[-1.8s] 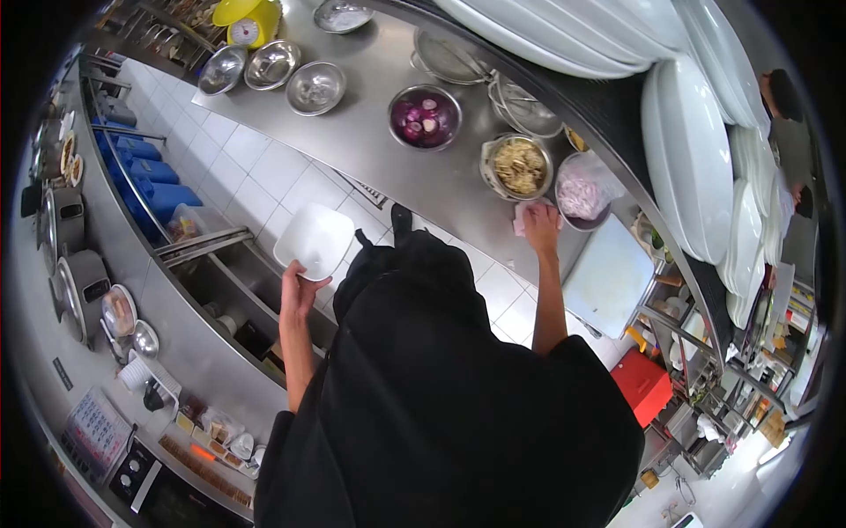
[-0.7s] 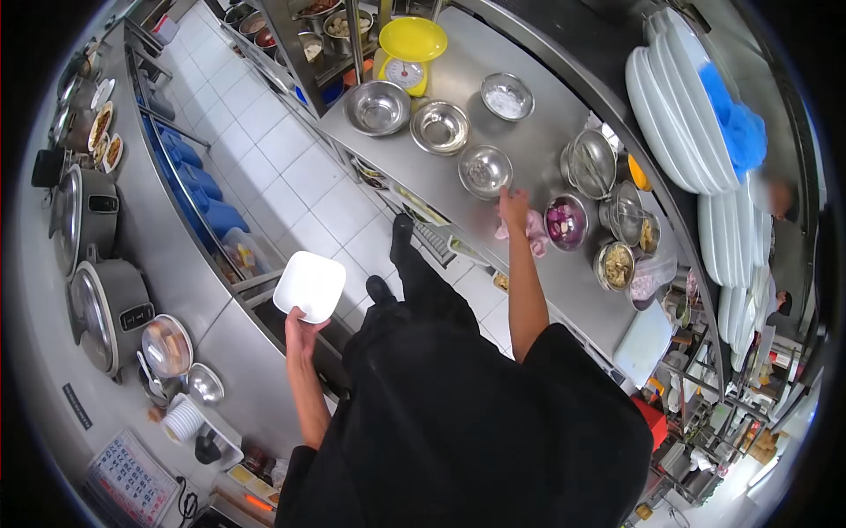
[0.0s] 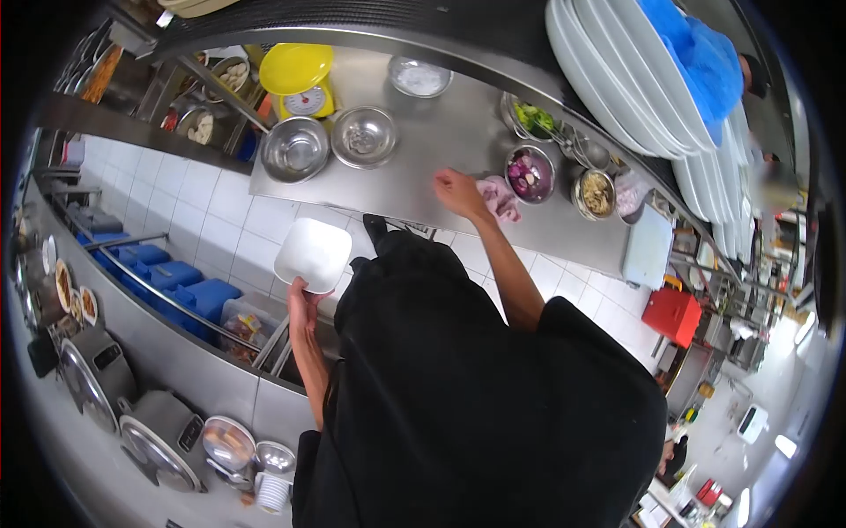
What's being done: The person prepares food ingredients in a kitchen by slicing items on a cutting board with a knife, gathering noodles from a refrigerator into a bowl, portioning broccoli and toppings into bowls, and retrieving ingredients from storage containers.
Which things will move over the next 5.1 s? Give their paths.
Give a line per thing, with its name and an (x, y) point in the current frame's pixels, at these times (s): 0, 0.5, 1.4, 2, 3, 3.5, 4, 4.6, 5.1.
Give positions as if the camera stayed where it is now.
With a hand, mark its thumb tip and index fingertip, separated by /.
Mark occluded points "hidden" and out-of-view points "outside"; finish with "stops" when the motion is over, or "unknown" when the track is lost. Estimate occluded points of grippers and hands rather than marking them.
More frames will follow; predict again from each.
white square bowl: (312, 256) (377, 233) (500, 154) (507, 160) (497, 152) (497, 148) (494, 160) (493, 157) (484, 155)
metal tongs: hidden hidden hidden (527, 152) (538, 137) (535, 160) (542, 124) (545, 161) (554, 120)
broccoli florets: (534, 120) (534, 120) (521, 138) (510, 154) (497, 147) (509, 147) (494, 160) (494, 159) (485, 157)
left hand: (305, 280)/(308, 265) (359, 253)/(359, 237) (489, 161)/(485, 153) (496, 171)/(495, 161) (488, 165)/(488, 158) (491, 164)/(487, 157) (487, 174)/(483, 166) (486, 174)/(480, 164) (480, 174)/(469, 162)
right hand: (437, 180)/(440, 177) (559, 136)/(562, 123) (578, 145)/(586, 132) (567, 165)/(564, 169) (566, 148)/(568, 138) (563, 176)/(565, 164) (554, 133)/(561, 125) (566, 174)/(566, 165) (565, 131)/(572, 126)

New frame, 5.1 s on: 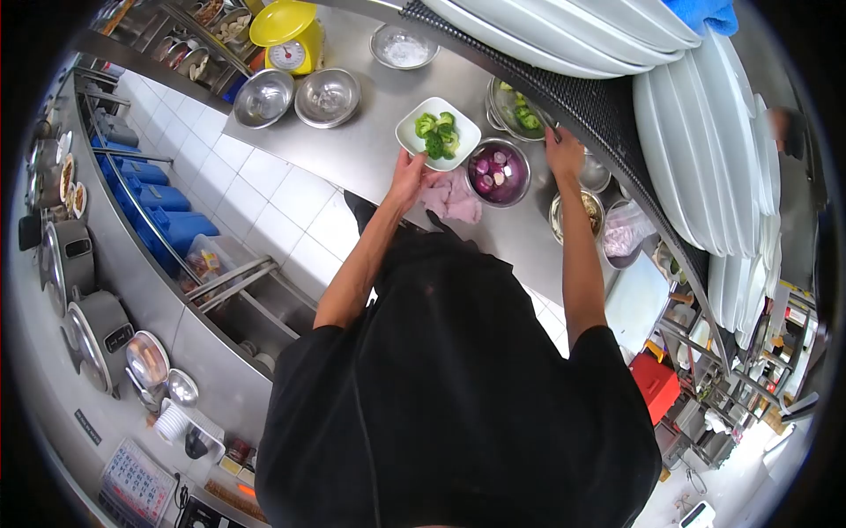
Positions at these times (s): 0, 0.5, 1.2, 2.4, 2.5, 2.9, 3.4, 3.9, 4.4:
white square bowl: (438, 133) (457, 131) (461, 131) (450, 141) (456, 143) (451, 142) (453, 140) (465, 135) (464, 133)
metal tongs: (543, 119) (511, 154) (558, 128) (533, 108) (515, 125) (545, 144) (552, 138) (557, 132) hidden
broccoli florets: (438, 135) (458, 132) (463, 132) (451, 141) (457, 143) (453, 141) (455, 139) (466, 135) (465, 132)
left hand: (426, 152)/(421, 139) (446, 146)/(445, 133) (450, 147)/(447, 132) (436, 154)/(434, 142) (439, 156)/(437, 142) (436, 161)/(431, 140) (439, 157)/(437, 142) (450, 150)/(450, 138) (450, 146)/(450, 135)
right hand: (546, 128)/(559, 125) (521, 174)/(531, 161) (563, 140)/(576, 132) (543, 128)/(553, 126) (528, 146)/(540, 137) (536, 149)/(547, 144) (564, 128)/(577, 120) (557, 135)/(571, 126) (563, 129)/(576, 117)

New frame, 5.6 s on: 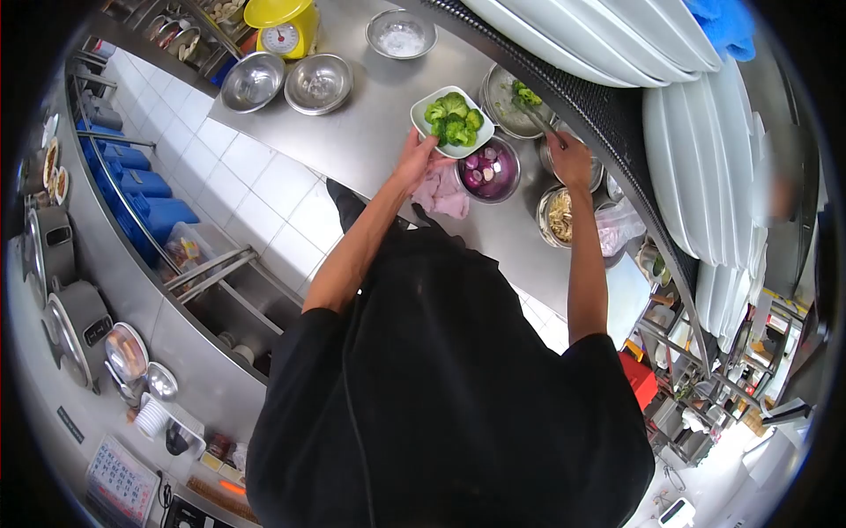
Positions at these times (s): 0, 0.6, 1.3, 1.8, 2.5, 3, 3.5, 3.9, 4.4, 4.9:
white square bowl: (452, 121) (454, 122) (461, 120) (456, 117) (452, 122) (435, 164) (504, 243) (625, 255) (621, 200) (627, 212)
metal tongs: (538, 120) (539, 107) (553, 134) (527, 115) (521, 115) (509, 116) (497, 94) stops
broccoli florets: (453, 120) (453, 121) (458, 119) (452, 118) (450, 123) (453, 179) (537, 279) (632, 282) (627, 218) (630, 235)
left hand: (438, 136)/(435, 123) (439, 140)/(435, 122) (445, 140)/(443, 122) (442, 135)/(438, 120) (439, 143)/(430, 124) (430, 194)/(429, 174) (506, 278)/(503, 255) (602, 297)/(597, 281) (529, 337)/(524, 323) (504, 349)/(498, 338)
right hand: (545, 134)/(557, 131) (544, 113)/(556, 112) (547, 147)/(560, 140) (535, 135)/(546, 131) (532, 135)/(540, 128) (527, 135)/(538, 140) (552, 280)/(544, 264) (634, 293)/(628, 286) (624, 232)/(620, 227) (611, 229)/(606, 225)

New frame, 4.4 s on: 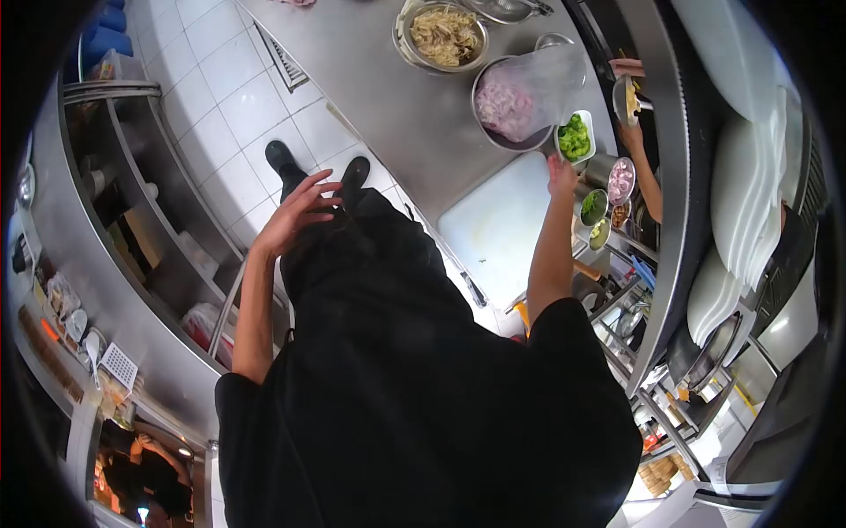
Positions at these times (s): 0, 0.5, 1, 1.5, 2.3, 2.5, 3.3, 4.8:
steel mixing bowl: (555, 55) (555, 55) (559, 58) (557, 43) outside hidden hidden hidden
steel bowl of sliced mushrooms: (442, 36) (442, 36) (442, 36) (442, 36) (442, 36) (442, 36) (442, 36) (423, 8)
broccoli florets: (574, 137) (569, 134) hidden hidden (563, 107) (563, 107) (563, 107) hidden
left hand: (317, 183)/(332, 173) (294, 212)/(304, 202) (268, 225)/(279, 213) (193, 236)/(206, 223) (126, 144)/(139, 137) (108, 108)/(122, 101) outside (409, 8)/outside
right hand: (564, 162)/(561, 156) (542, 125)/(537, 122) (555, 82)/(550, 87) (560, 46)/(563, 53) outside unknown

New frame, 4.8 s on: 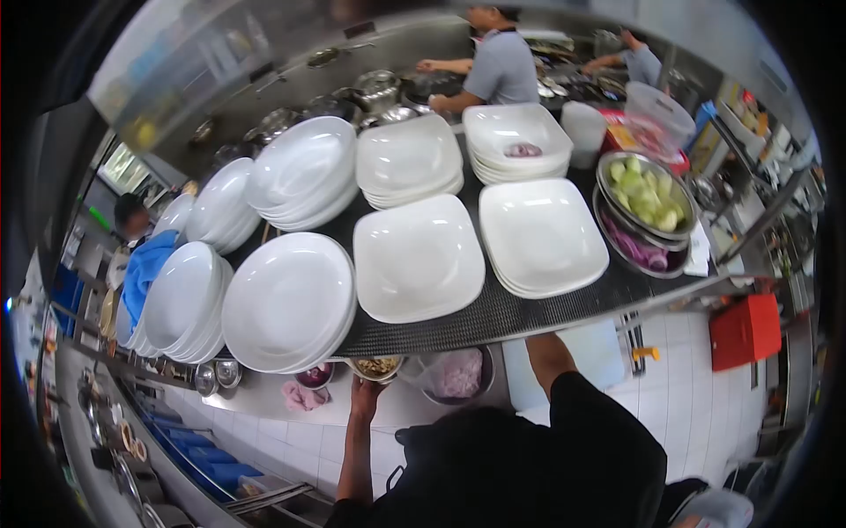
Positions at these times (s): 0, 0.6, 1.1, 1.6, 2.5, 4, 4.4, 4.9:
white square bowl: hidden hidden (558, 373) (554, 390) (540, 399) outside outside outside
steel bowl of sliced mushrooms: (377, 366) hidden hidden hidden (455, 382) stops
steel mesh strainer: (378, 295) (378, 295) (378, 295) (378, 295) (378, 295) (378, 295) (378, 295) (460, 261)
metal tongs: (383, 290) (383, 290) (383, 290) (383, 290) (383, 290) (383, 290) (383, 290) (489, 230)
broccoli florets: hidden hidden (560, 376) (555, 395) (535, 417) outside outside outside
left hand: (373, 372)/(370, 361) (399, 299)/(405, 294) (407, 284)/(410, 282) (407, 293)/(408, 291) (428, 368)/(430, 363) outside outside outside
right hand: (514, 295)/(520, 286) (548, 325)/(550, 317) (570, 400)/(571, 390) (562, 418)/(563, 408) (566, 421)/(560, 406) outside (256, 493)/(259, 486) (342, 334)/(357, 326)

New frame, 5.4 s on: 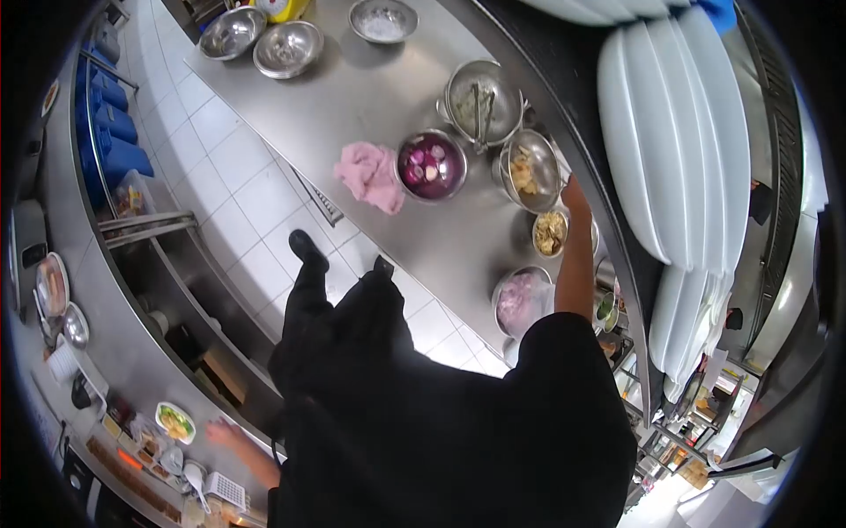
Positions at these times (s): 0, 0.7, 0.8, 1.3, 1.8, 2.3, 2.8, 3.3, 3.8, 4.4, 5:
steel mixing bowl: (233, 33) (233, 33) (233, 33) (233, 33) (233, 33) (233, 33) (233, 33) (230, 32) (212, 15) hidden hidden
steel mesh strainer: (533, 170) (578, 223) (587, 239) (594, 255) (603, 269) (546, 196) (525, 189) (454, 124) hidden hidden hidden
metal tongs: hidden hidden hidden (589, 284) (604, 308) hidden hidden hidden hidden hidden hidden
left hand: (206, 420)/(206, 420) (290, 372)/(280, 365) (296, 362)/(286, 355) (343, 333)/(334, 320) (349, 323)/(342, 310) (334, 316)/(334, 305) (242, 327)/(244, 317) (123, 226)/(130, 215) (103, 77)/(118, 75) unknown
right hand: (561, 191)/(571, 181) (607, 236)/(619, 234) (607, 249)/(617, 245) (594, 259)/(597, 251) (608, 273)/(614, 267) (563, 203)/(576, 199) (509, 160)/(517, 152) (197, 59)/(205, 52) (173, 25)/(175, 21) unknown

